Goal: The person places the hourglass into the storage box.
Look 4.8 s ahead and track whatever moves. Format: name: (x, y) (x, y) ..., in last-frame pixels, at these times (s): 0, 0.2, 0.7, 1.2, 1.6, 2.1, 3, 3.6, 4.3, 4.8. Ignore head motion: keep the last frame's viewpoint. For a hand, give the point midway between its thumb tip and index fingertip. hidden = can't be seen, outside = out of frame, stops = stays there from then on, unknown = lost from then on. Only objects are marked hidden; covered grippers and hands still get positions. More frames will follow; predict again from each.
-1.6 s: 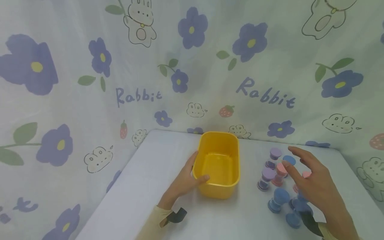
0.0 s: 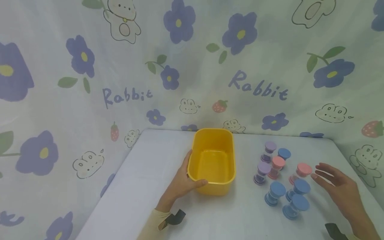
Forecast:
pink hourglass: (299, 174) (299, 174) (299, 174) (299, 176) (300, 173) (303, 168) (291, 158) (267, 152) (244, 143) (230, 139)
right hand: (312, 169) (307, 169) (302, 169) (302, 170) (304, 167) (308, 161) (296, 148) (272, 141) (245, 132) (227, 128)

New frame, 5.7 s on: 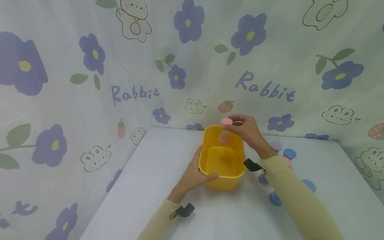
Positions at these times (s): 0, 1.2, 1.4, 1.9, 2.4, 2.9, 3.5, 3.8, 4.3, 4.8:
pink hourglass: (225, 130) (216, 140) (215, 141) (214, 144) stops
right hand: (218, 121) (209, 134) (207, 135) (206, 139) (207, 142) (207, 143) (209, 136) (213, 130) (230, 131) (265, 145)

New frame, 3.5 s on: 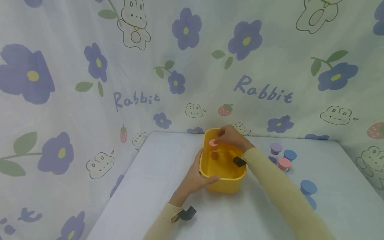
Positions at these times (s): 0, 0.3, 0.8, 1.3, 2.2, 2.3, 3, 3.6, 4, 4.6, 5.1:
blue hourglass: (304, 191) (304, 191) (304, 191) (304, 191) (304, 191) (304, 191) (304, 191) (304, 191) (304, 191) (303, 192) (311, 181)
right hand: (209, 139) (213, 132) (229, 134) (263, 146) (303, 171) (305, 175) (307, 185) (305, 190) (305, 191) (305, 188) (313, 176)

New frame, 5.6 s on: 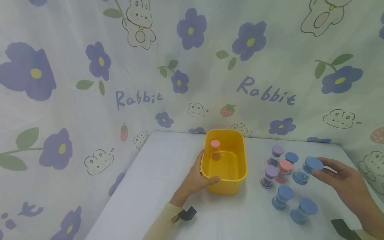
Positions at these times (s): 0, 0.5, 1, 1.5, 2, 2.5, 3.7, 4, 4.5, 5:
blue hourglass: (307, 171) (298, 163) (286, 157) (267, 148) (249, 143) (241, 140) (220, 138) (216, 140) (215, 145) (215, 150)
right hand: (308, 167) (300, 159) (289, 152) (268, 141) (245, 135) (235, 133) (214, 132) (210, 135) (209, 141) (208, 146)

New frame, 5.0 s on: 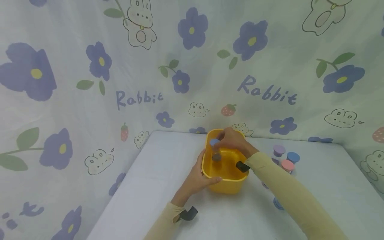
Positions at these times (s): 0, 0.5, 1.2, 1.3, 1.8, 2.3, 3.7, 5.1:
blue hourglass: (216, 150) (215, 154) (214, 158) stops
right hand: (209, 146) (209, 152) (208, 157) (208, 158) (209, 158) (210, 154) (268, 146) (304, 189)

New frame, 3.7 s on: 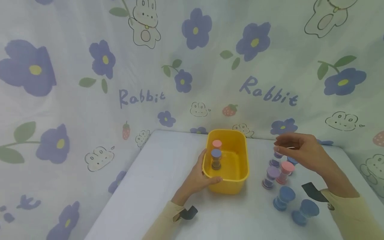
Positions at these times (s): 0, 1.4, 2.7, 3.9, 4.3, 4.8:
blue hourglass: (305, 213) (305, 213) (306, 208) (314, 184) (304, 171) (287, 162)
right hand: (270, 146) (305, 190) (305, 205) (314, 177) (305, 166) (288, 156)

